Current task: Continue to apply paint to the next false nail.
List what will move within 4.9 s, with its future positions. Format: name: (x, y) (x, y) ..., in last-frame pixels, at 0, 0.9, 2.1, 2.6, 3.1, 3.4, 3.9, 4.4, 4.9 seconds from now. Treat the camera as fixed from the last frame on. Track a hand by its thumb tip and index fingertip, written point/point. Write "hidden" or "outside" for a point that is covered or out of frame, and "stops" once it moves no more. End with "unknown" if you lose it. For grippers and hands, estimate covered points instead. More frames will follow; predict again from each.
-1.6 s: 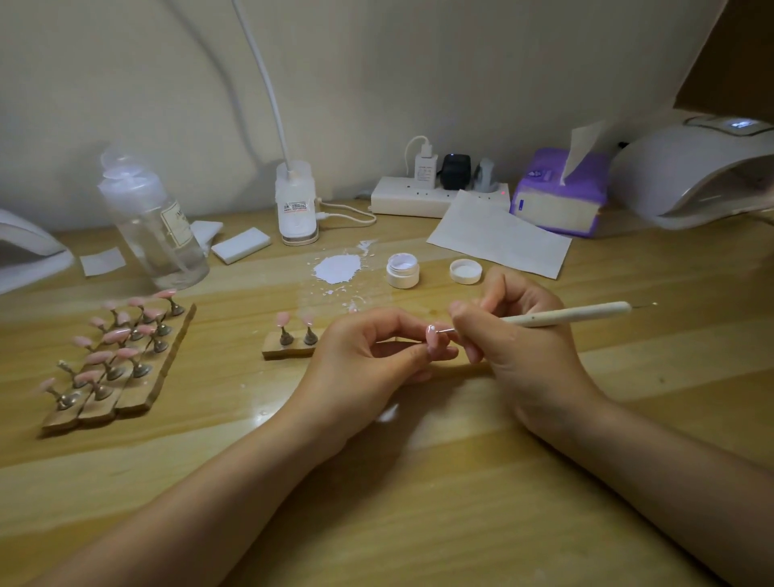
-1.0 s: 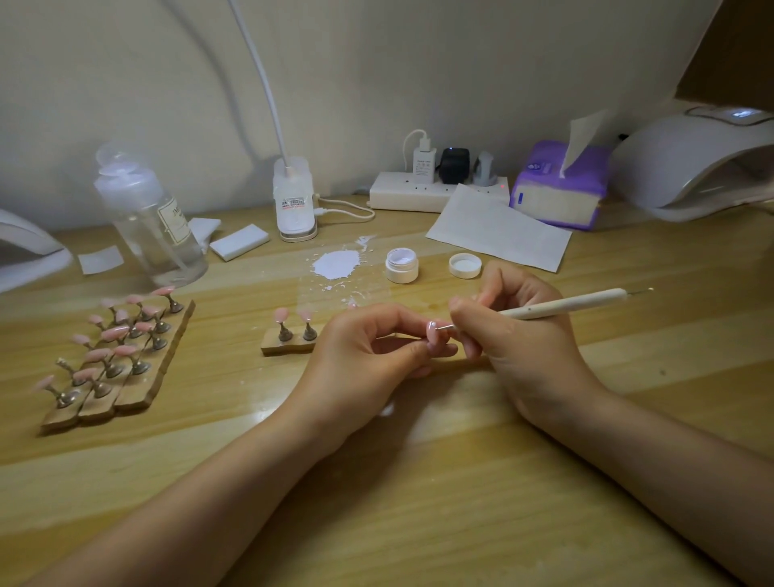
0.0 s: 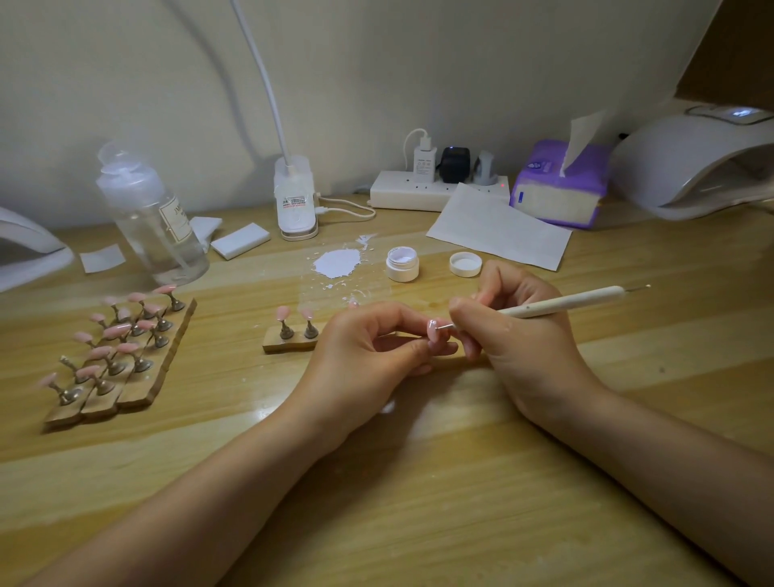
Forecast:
white dotting pen: (543, 306) (543, 306) (543, 307) (551, 302) (562, 301) (557, 272) (481, 214) (452, 230) (444, 231)
right hand: (446, 311)/(484, 313) (448, 312)/(485, 313) (449, 313)/(485, 312) (452, 286)/(491, 306) (462, 258)/(488, 285) (449, 225)/(486, 264) (410, 169)/(439, 199) (409, 230)/(427, 243) (402, 237)/(421, 249)

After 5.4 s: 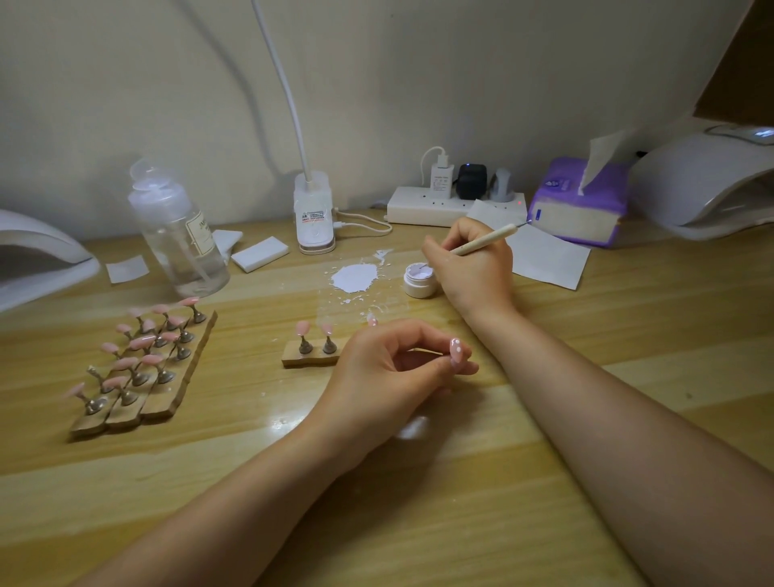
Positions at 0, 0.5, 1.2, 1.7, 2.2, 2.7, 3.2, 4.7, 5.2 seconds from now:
white dotting pen: (475, 244) (497, 241) (607, 321) (576, 330) stops
right hand: (427, 237)/(447, 258) (439, 208)/(462, 246) (488, 285)/(527, 324) (463, 327)/(508, 346) (460, 327)/(505, 345) (458, 331)/(503, 347) (459, 328)/(502, 346) (460, 330)/(504, 346) (463, 319)/(511, 341)

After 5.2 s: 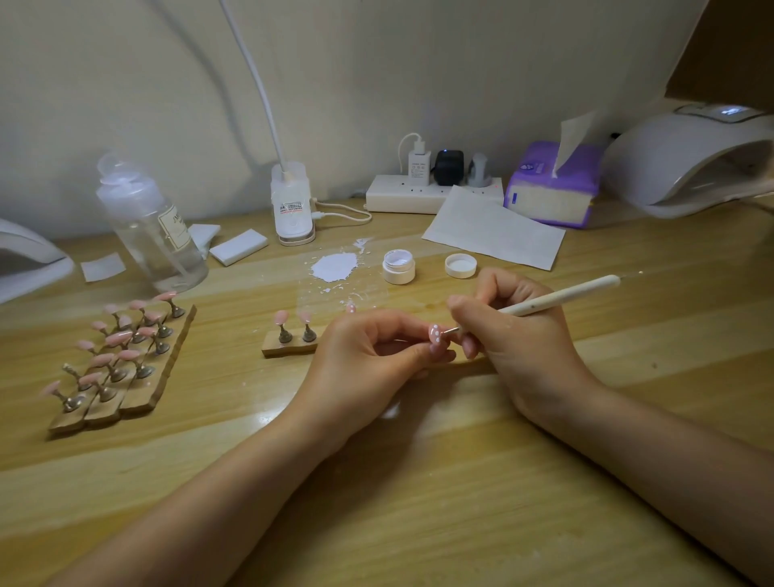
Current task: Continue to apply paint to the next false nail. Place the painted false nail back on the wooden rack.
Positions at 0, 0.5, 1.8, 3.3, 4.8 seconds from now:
pink false nail on metal stand: (434, 335) (435, 337) (437, 339) (437, 341) (317, 261)
left hand: (453, 343)/(456, 340) (452, 347)/(458, 342) (454, 345)/(456, 340) (448, 347)/(456, 345) (338, 268)/(323, 234)
right hand: (437, 301)/(482, 319) (434, 302)/(475, 318) (444, 292)/(482, 310) (438, 299)/(478, 314) (463, 267)/(491, 303)

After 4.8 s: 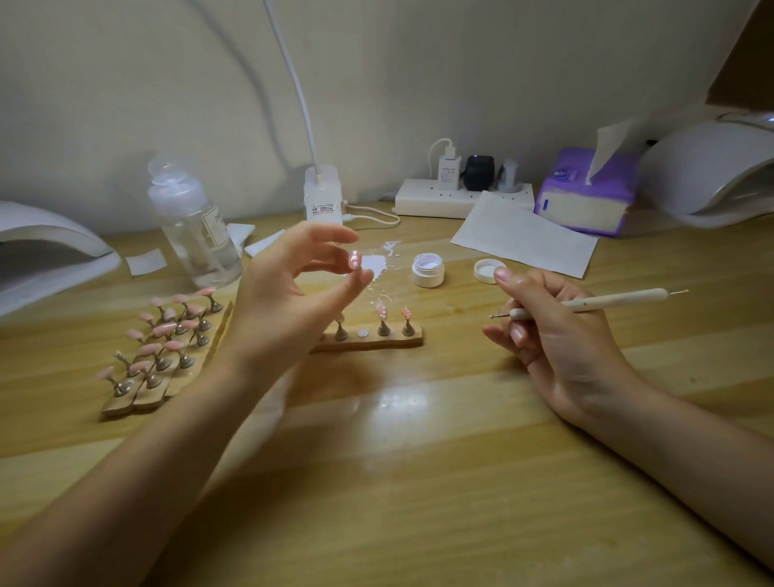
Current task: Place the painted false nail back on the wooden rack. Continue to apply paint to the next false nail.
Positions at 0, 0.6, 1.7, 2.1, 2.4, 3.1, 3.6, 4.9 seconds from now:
white dotting pen: (587, 304) (586, 304) (584, 304) (585, 305) (584, 305) (591, 305) (555, 230) (479, 227)
pink false nail on metal stand: (356, 263) (362, 317) stops
pink false nail on metal stand: (341, 328) (341, 328) (339, 320) (342, 323) (340, 312) (483, 344) (476, 345) (473, 342)
left hand: (375, 270)/(362, 237) (371, 320)/(372, 280) (356, 331)/(346, 326) (353, 333)/(346, 333) (341, 308)/(346, 317) (481, 350)/(495, 341) (477, 342)/(489, 343) (474, 342)/(488, 343)
right hand: (499, 273)/(527, 309) (498, 276)/(523, 306) (485, 271)/(523, 311) (486, 273)/(525, 313) (485, 272)/(526, 311) (509, 262)/(532, 297) (466, 192)/(489, 226) (436, 223)/(453, 244)

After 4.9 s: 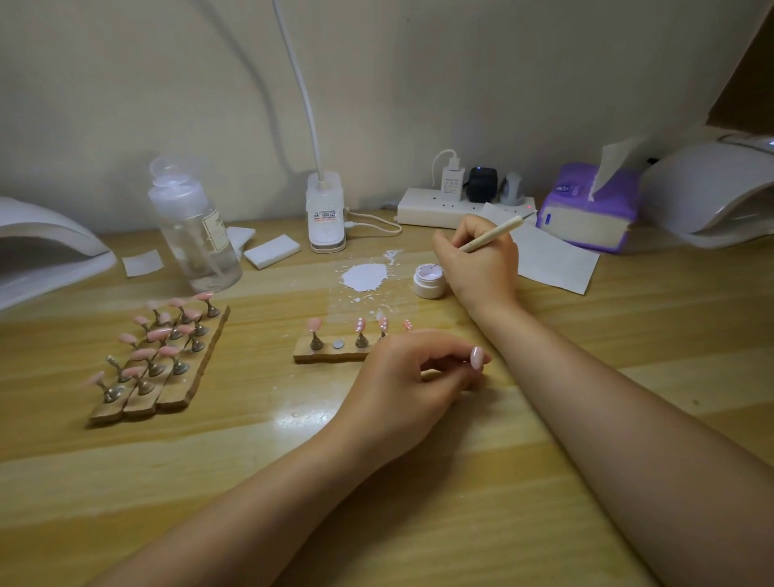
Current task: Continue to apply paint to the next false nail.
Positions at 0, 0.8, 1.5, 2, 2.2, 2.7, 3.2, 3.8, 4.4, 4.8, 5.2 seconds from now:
white dotting pen: (483, 240) (535, 209) (576, 316) (570, 314) stops
left hand: (476, 357)/(491, 359) (471, 352)/(486, 350) (473, 354)/(503, 363) (472, 355)/(500, 366) (468, 357)/(497, 370) (470, 358)/(501, 365) (472, 358)/(501, 366) (470, 357)/(502, 364) stops
right hand: (439, 234)/(456, 256) (464, 155)/(472, 195) (472, 302)/(511, 331) (467, 308)/(510, 331) stops

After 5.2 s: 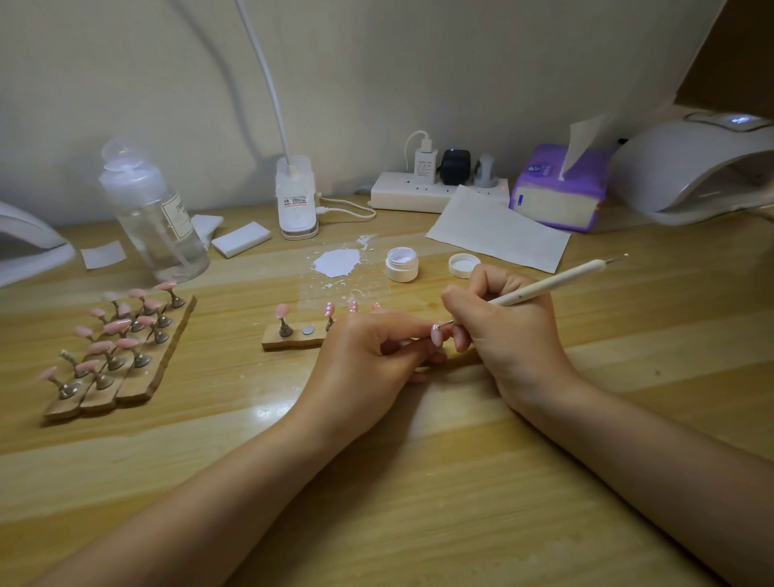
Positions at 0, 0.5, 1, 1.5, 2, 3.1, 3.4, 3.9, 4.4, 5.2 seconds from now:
white dotting pen: (532, 289) (554, 290) (541, 230) (452, 226) (438, 228) (540, 82) (556, 205) (551, 295) (539, 292) (537, 293)
left hand: (444, 339)/(473, 341) (445, 332)/(464, 334) (441, 335)/(457, 337) (439, 333)/(455, 338) (443, 330)/(459, 336) (439, 332)/(455, 337) (441, 330)/(454, 334) (453, 327)/(472, 329) (451, 333)/(476, 343) (450, 336)/(482, 338)
right hand: (436, 295)/(476, 311) (452, 262)/(488, 304) (453, 175)/(467, 209) (401, 207)/(425, 246) (398, 225)/(415, 253) outside/(440, 60) (438, 137)/(460, 193) (447, 262)/(480, 315) (441, 294)/(476, 321) (441, 298)/(474, 323)

